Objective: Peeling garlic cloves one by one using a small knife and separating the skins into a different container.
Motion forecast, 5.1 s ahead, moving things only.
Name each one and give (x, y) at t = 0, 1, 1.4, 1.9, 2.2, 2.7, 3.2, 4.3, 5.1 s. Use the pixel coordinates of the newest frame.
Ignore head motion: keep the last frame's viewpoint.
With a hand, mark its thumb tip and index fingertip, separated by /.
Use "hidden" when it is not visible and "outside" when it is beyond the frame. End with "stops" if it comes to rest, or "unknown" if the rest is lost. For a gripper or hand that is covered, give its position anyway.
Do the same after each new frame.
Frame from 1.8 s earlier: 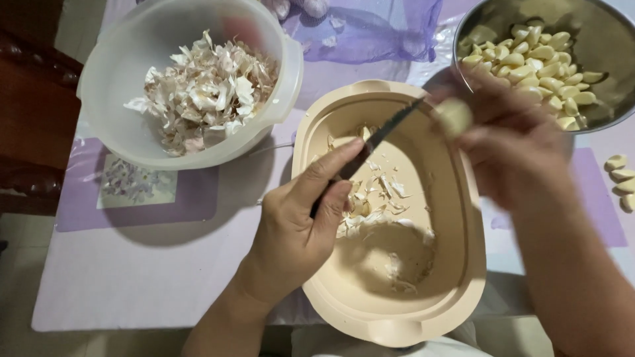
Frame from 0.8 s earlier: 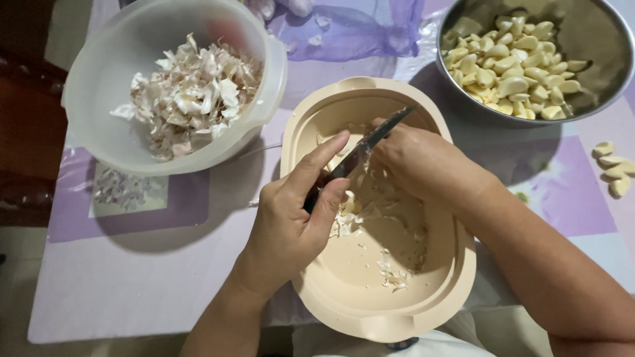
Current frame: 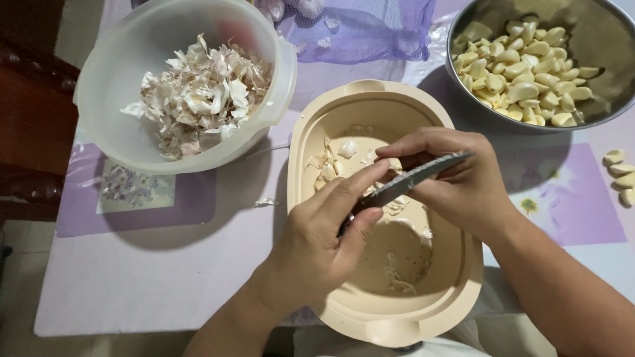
small dark paring knife: (395, 188) (406, 182) (404, 176) (368, 155) (320, 134) (374, 173) (403, 183) (394, 175) (376, 172)
plump garlic clove: (393, 165) (429, 180) (415, 174) (397, 167) (408, 159) (392, 152) (394, 164) (389, 161) (398, 172)
left hand: (376, 212)/(383, 163) (379, 210)/(391, 171) (357, 203)/(389, 166) (352, 189)/(360, 149) (315, 175)/(313, 133) (362, 206)/(364, 151) (373, 215)/(387, 172) (368, 206)/(385, 164) (360, 211)/(375, 162)
right hand: (386, 177)/(384, 154) (381, 186)/(384, 160) (382, 178)/(389, 162) (396, 187)/(394, 154) (403, 175)/(406, 147) (413, 160)/(399, 137) (416, 168)/(392, 147) (406, 175)/(398, 146) (403, 183)/(401, 161)

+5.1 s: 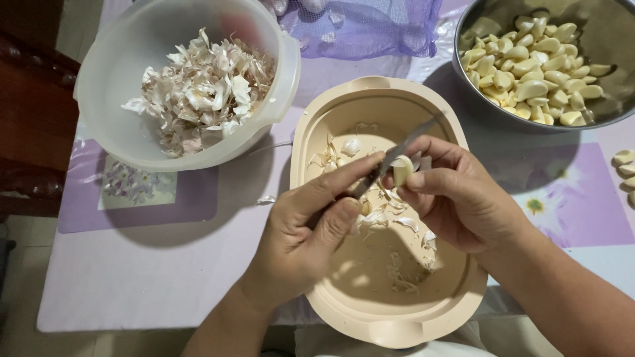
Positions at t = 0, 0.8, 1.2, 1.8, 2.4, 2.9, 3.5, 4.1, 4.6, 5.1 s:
small dark paring knife: (379, 171) (366, 163) (407, 185) (409, 177) (365, 165) (348, 158) (382, 185) (376, 179) (383, 191) (447, 257)
plump garlic clove: (401, 171) (396, 158) (396, 158) (397, 156) (394, 173) (394, 167) (415, 161) (404, 153) (414, 156) (411, 160)
left hand: (362, 210)/(378, 161) (358, 198)/(361, 147) (377, 213)/(391, 163) (346, 214)/(391, 169) (351, 193)/(366, 150) (343, 188)/(347, 132) (366, 209)/(385, 155) (359, 199)/(379, 156) (368, 205)/(393, 160) (422, 270)/(464, 245)
right hand: (407, 182)/(404, 160) (406, 170)/(401, 137) (405, 166)/(397, 139) (409, 174)/(400, 143) (405, 186)/(394, 157) (402, 178)/(393, 150) (406, 178)/(402, 150) (414, 158)/(412, 139) (421, 163)/(400, 144) (428, 153)/(408, 134)

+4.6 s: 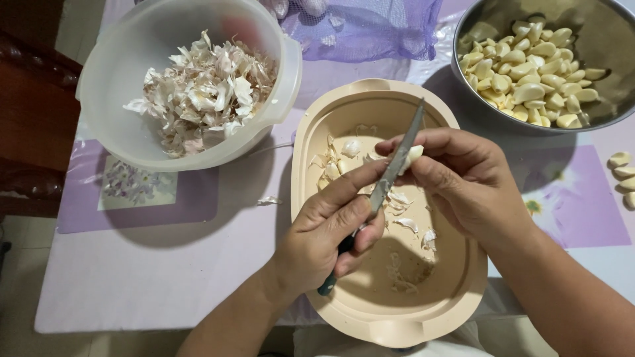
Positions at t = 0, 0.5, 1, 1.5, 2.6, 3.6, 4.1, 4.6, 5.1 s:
small dark paring knife: (380, 190) (443, 255) (363, 176) (395, 195) (387, 186) (406, 186) (394, 178) (394, 191) (401, 178)
plump garlic clove: (411, 157) (408, 161) (410, 147) (396, 166) (401, 156) (405, 164) (404, 161) (399, 165) (405, 164)
left hand: (365, 205)/(390, 161) (419, 268)/(459, 243) (349, 202)/(366, 161) (366, 219)/(383, 163) (361, 214)/(374, 157) (371, 222)/(389, 175) (364, 215)/(384, 169) (367, 219)/(379, 162) (369, 215)/(388, 173)
right hand: (418, 163)/(397, 145) (425, 153)/(405, 135) (424, 157)/(406, 117) (408, 173)/(393, 138) (423, 177)/(400, 131) (411, 187)/(411, 151) (405, 186)/(404, 150) (412, 180)/(403, 142) (410, 184)/(415, 159)

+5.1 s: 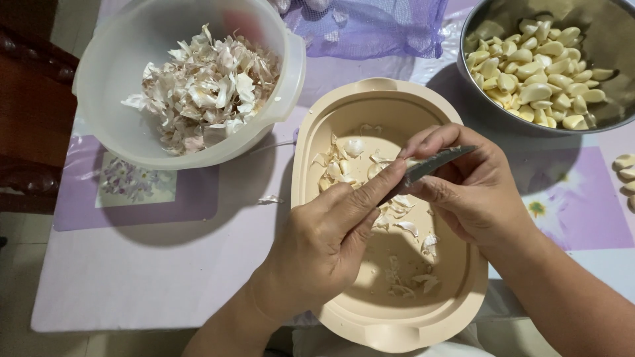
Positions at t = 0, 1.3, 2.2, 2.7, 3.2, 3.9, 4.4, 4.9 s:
small dark paring knife: (409, 177) (405, 177) (377, 173) (367, 164) (360, 162) (364, 166) stops
left hand: (374, 214)/(397, 171) (372, 216)/(394, 169) (365, 204)/(382, 152) (350, 201)/(362, 146) (349, 189)/(359, 142) (353, 186)/(363, 147) stops
right hand: (417, 183)/(423, 158) (416, 184)/(415, 157) (411, 180)/(408, 139) (426, 172)/(406, 135) (557, 59)/(570, 53) (378, 225)/(369, 220) (376, 195)/(367, 181) (377, 203)/(364, 191)

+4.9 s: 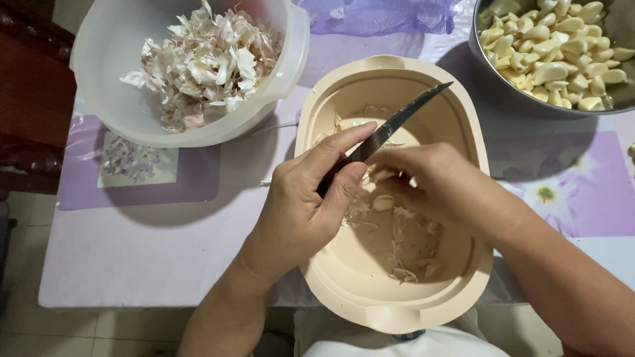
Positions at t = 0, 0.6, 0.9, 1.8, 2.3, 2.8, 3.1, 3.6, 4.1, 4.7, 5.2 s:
small dark paring knife: (371, 146) (402, 175) (406, 175) (419, 171) (358, 141) (369, 138) (393, 164) (415, 172) (417, 166) (389, 151) (349, 134)
slender garlic clove: hidden (416, 151) (417, 142) (413, 149) (407, 166) (418, 152) (423, 132) (409, 140) (409, 140) (404, 159) (401, 160)
left hand: (360, 167)/(371, 126) (382, 200)/(399, 148) (383, 200)/(402, 155) (383, 200)/(403, 160) (350, 173)/(354, 124) (357, 167)/(363, 122) (379, 192)/(391, 141) (390, 200)/(405, 146) (370, 198)/(405, 152) (374, 180)/(388, 130) (346, 167)/(346, 111)
right hand: (381, 188)/(368, 176) (422, 170)/(412, 139) (428, 162)/(410, 125) (426, 174)/(404, 133) (422, 179)/(399, 147) (425, 153)/(405, 136) (429, 142)/(406, 111) (428, 140)/(398, 112) (434, 149)/(397, 117) (419, 164)/(388, 131) (417, 163)/(397, 143)

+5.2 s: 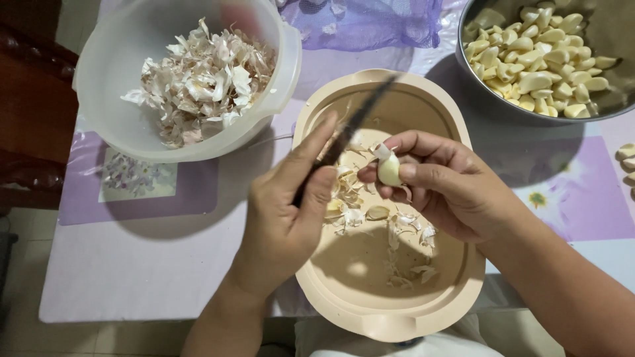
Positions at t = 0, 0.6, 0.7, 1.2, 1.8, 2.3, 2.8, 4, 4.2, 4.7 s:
small dark paring knife: (337, 146) (387, 182) (387, 181) (388, 182) (385, 182) (370, 178) (336, 157) (401, 178) (386, 172) (390, 186)
slender garlic clove: (389, 170) (392, 166) (392, 165) (398, 167) (401, 173) (401, 169) (417, 157) (416, 163) (415, 164) (413, 148)
left hand: (335, 177)/(334, 124) (366, 209)/(375, 147) (367, 207)/(380, 151) (371, 207)/(387, 166) (367, 201)/(389, 168) (361, 195)/(380, 158) (330, 182)/(344, 140) (376, 208)/(393, 163) (370, 202)/(386, 157) (368, 219)/(384, 172)
right hand: (404, 172)/(385, 153) (413, 166)/(392, 151) (418, 167)/(395, 150) (419, 170)/(399, 152) (419, 160)/(398, 146) (413, 180)/(401, 142) (422, 167)/(412, 137) (402, 170)/(410, 155) (413, 172)/(418, 155) (422, 162)/(421, 135)

